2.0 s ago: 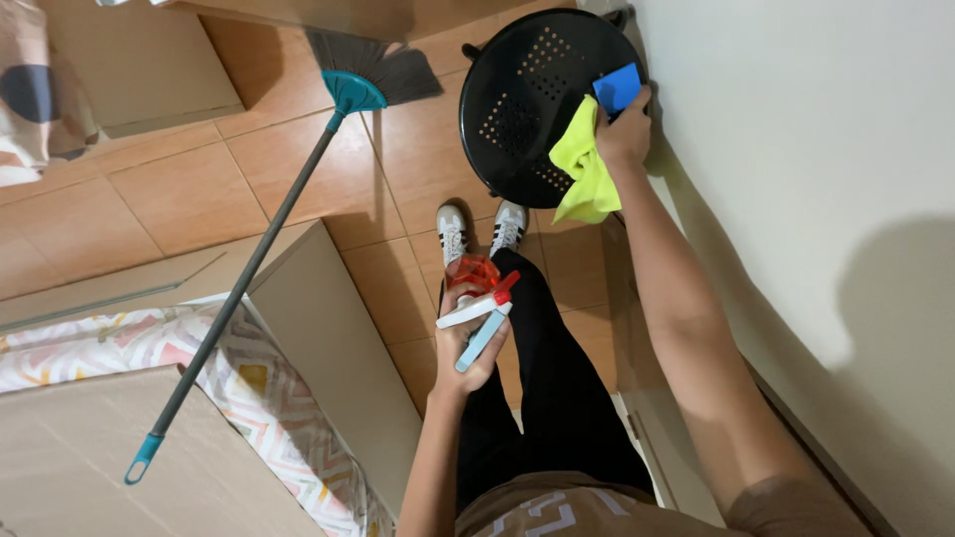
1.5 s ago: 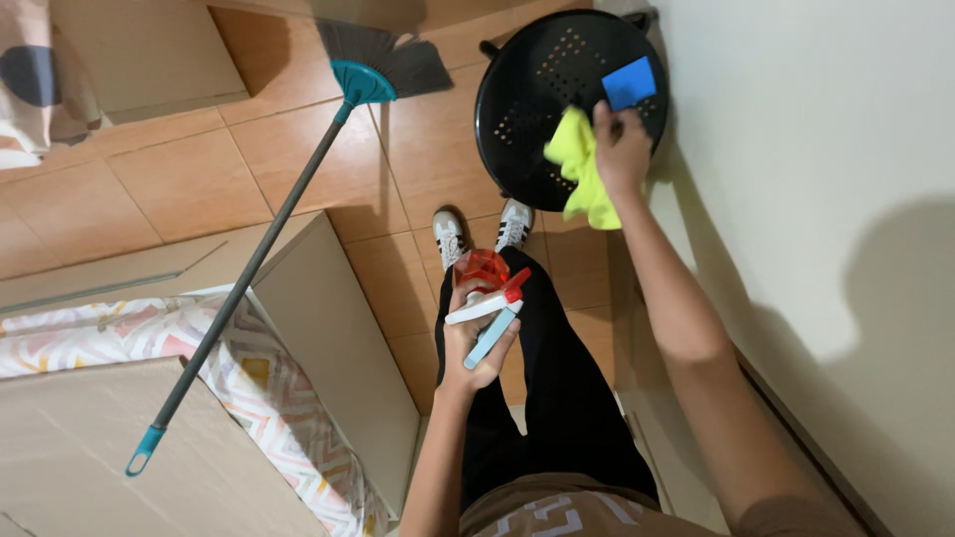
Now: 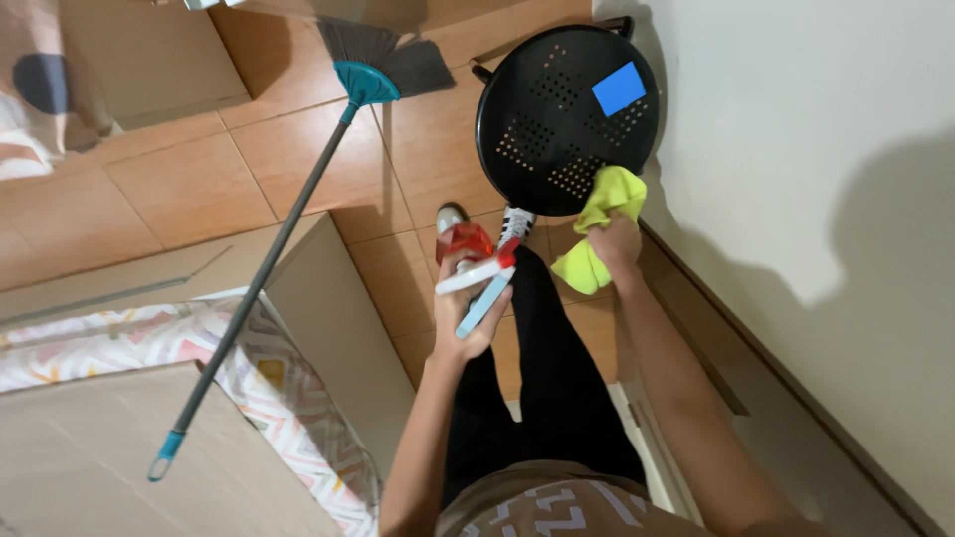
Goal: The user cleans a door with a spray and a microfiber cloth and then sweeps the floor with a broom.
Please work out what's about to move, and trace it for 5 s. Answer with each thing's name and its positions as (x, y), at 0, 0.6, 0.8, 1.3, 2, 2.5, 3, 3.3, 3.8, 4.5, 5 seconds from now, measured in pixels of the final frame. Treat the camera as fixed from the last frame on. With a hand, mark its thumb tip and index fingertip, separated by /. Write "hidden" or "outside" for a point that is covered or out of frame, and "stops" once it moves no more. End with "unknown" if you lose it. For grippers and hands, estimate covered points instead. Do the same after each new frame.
yellow-green microfiber cloth: (600, 227) (619, 308) (620, 308) (602, 265) (581, 214) (569, 217) (577, 205) (580, 197) (564, 196) (461, 376) outside
red spray bottle with white trigger: (467, 251) (574, 224) (580, 223) (572, 202) (608, 159) (608, 156) (615, 140) stops
light blue spray bottle: (480, 304) (530, 267) (534, 268) (528, 242) (530, 178) (552, 128) (557, 104) stops
round black perforated stool: (567, 119) (567, 119) (567, 119) (567, 119) (567, 119) (567, 119) (567, 119) (571, 97) stops
left hand: (504, 292)/(498, 268) (624, 300)/(629, 270) (634, 302)/(628, 278) (619, 271)/(617, 251) (557, 179)/(551, 147) (592, 132)/(569, 78) (521, 183)/(463, 150) (509, 171)/(476, 131) (533, 182)/(504, 161) (357, 423)/(360, 409) outside
right hand: (585, 225)/(593, 215) (616, 226)/(583, 190) (631, 234)/(592, 198) (583, 214)/(587, 172) (592, 182)/(631, 138) (581, 175)/(625, 133) (601, 178)/(611, 169) (616, 151)/(614, 139) (601, 178)/(592, 179) (557, 332)/(553, 325) outside/(552, 513)

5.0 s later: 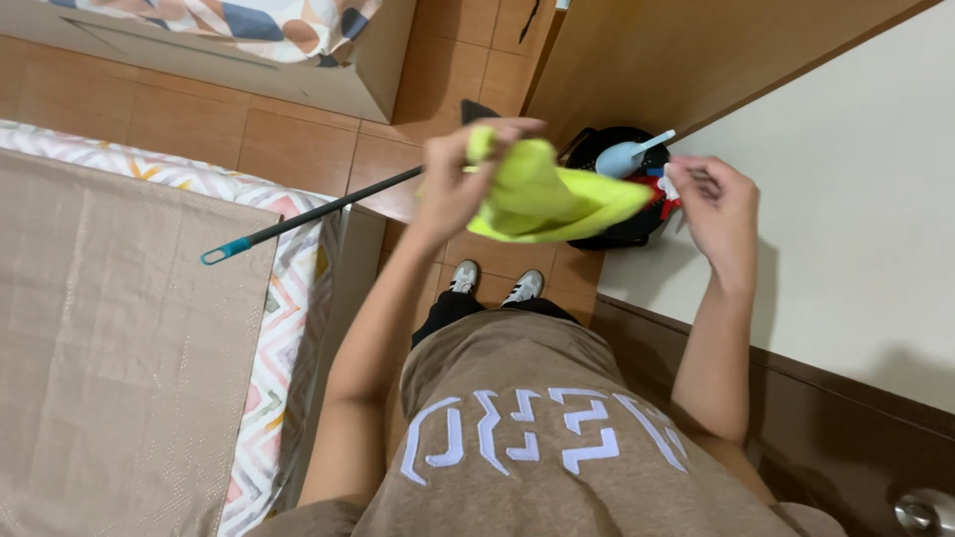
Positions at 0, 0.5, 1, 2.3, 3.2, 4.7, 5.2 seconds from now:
yellow-green microfiber cloth: (545, 197) (500, 219) (541, 138) (562, 194) (604, 170) (582, 185) (550, 199)
left hand: (507, 139)/(526, 131) (531, 167)/(538, 123) (457, 111)/(440, 80) (390, 184)/(422, 177) (337, 127)/(319, 110) (348, 124)/(331, 114) (320, 121)/(297, 109)
right hand: (663, 175)/(669, 164) (563, 208)/(554, 185) (626, 137)/(617, 155) (758, 144)/(740, 148) (829, 195)/(843, 187) (792, 206)/(805, 195) (705, 253)/(729, 209)

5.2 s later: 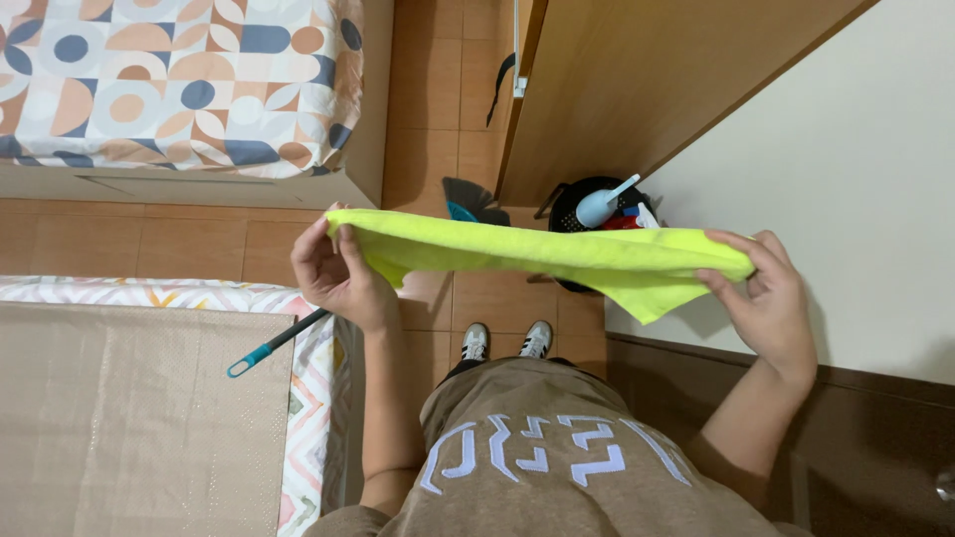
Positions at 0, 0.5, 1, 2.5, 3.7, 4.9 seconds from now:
yellow-green microfiber cloth: (552, 255) (650, 339) (602, 272) (591, 253) (598, 259) (601, 254)
left hand: (347, 228)/(327, 222) (431, 249)/(387, 250) (623, 205)/(621, 187) (551, 245)/(528, 209) (574, 250)/(562, 256) (584, 236)/(570, 223)
right hand: (697, 275)/(707, 235) (882, 239)/(886, 217) (640, 211)/(674, 156) (639, 244)/(636, 240) (628, 280)/(627, 282) (626, 275)/(628, 286)

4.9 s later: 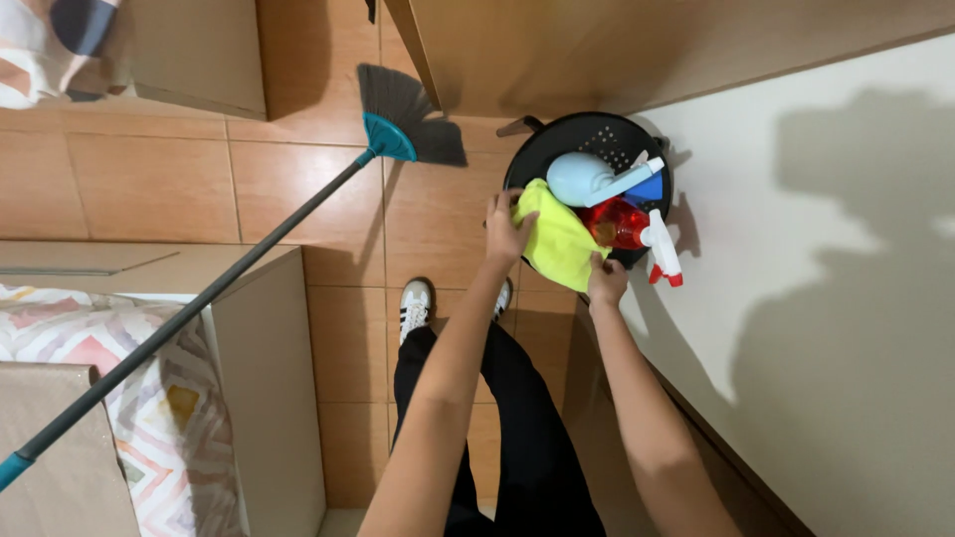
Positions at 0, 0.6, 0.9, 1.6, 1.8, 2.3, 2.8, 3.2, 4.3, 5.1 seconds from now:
yellow-green microfiber cloth: (560, 237) (583, 253) (583, 253) (583, 253) (583, 253) hidden hidden hidden hidden hidden
teal and gray broom: (246, 260) (246, 260) (246, 260) (265, 288) (255, 292) (245, 235) outside outside outside outside
left hand: (535, 213)/(517, 191) (403, 318)/(390, 309) (289, 369)/(262, 372) (107, 429)/(129, 440) (82, 429)/(98, 420) outside unknown
right hand: (595, 252)/(596, 267) (594, 311)/(612, 313) (525, 332)/(533, 322) (344, 366)/(346, 358) (325, 366)/(329, 361) (233, 229)/(233, 232) outside outside outside outside

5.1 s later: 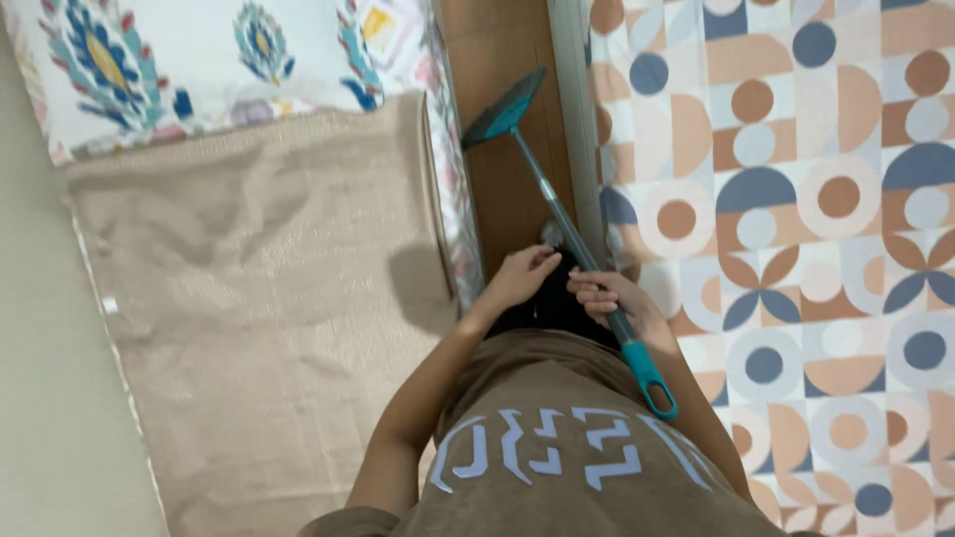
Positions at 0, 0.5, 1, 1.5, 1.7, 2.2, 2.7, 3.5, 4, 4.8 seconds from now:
teal and gray broom: (564, 221) (563, 111) (504, 32) (499, 47) (514, 139) (501, 71) (507, 230) (486, 97) (461, 92) (499, 174)
left hand: (556, 252)/(550, 241) (587, 141)/(587, 157) (513, 70)/(509, 67) (498, 101)/(487, 105) (506, 188)/(495, 188) (493, 123)/(486, 126) (498, 274)/(488, 274) (498, 111)/(489, 112) (472, 105)/(460, 93) (442, 135)/(462, 148)
right hand: (579, 267)/(589, 275) (571, 164)/(582, 171) (494, 78)/(503, 84) (502, 71)/(494, 80) (509, 173)/(502, 178) (504, 98)/(495, 103) (497, 252)/(491, 253) (498, 83)/(490, 77) (463, 88)/(455, 93) (495, 162)/(497, 169)

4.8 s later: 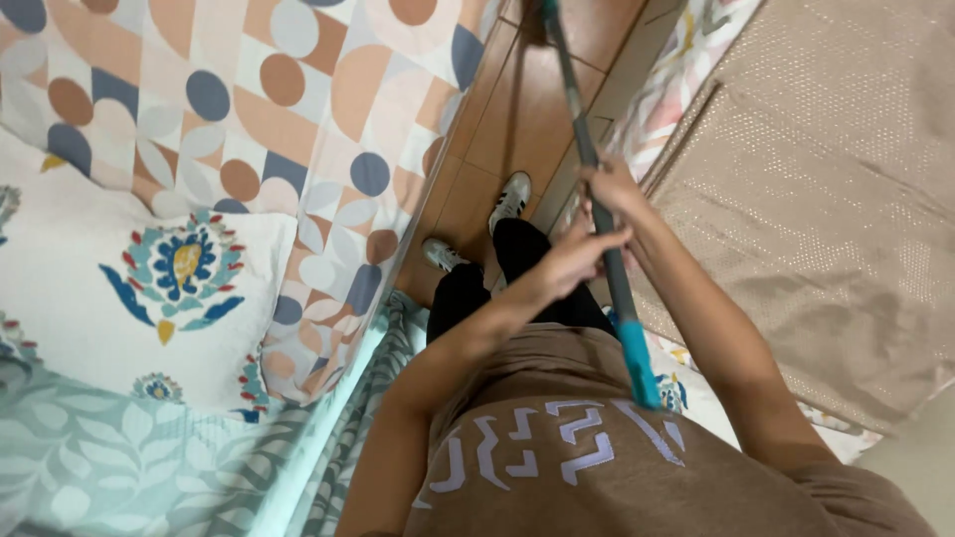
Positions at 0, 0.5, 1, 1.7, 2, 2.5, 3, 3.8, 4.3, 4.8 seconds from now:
teal and gray broom: (588, 157) (563, 180) (584, 84) outside (550, 2) outside (537, 75) outside outside outside
left hand: (627, 234)/(608, 207) (608, 233)/(603, 233) (573, 206)/(576, 197) (577, 97)/(579, 96) (558, 116)/(557, 123) (539, 39)/(556, 61) (539, 88)/(538, 96) (662, 1)/(668, 11) outside outside
right hand: (577, 171)/(577, 162) (565, 193)/(568, 202) (565, 96)/(574, 84) (570, 7)/outside (535, 37)/(534, 40) outside (528, 84)/(531, 97) outside outside outside

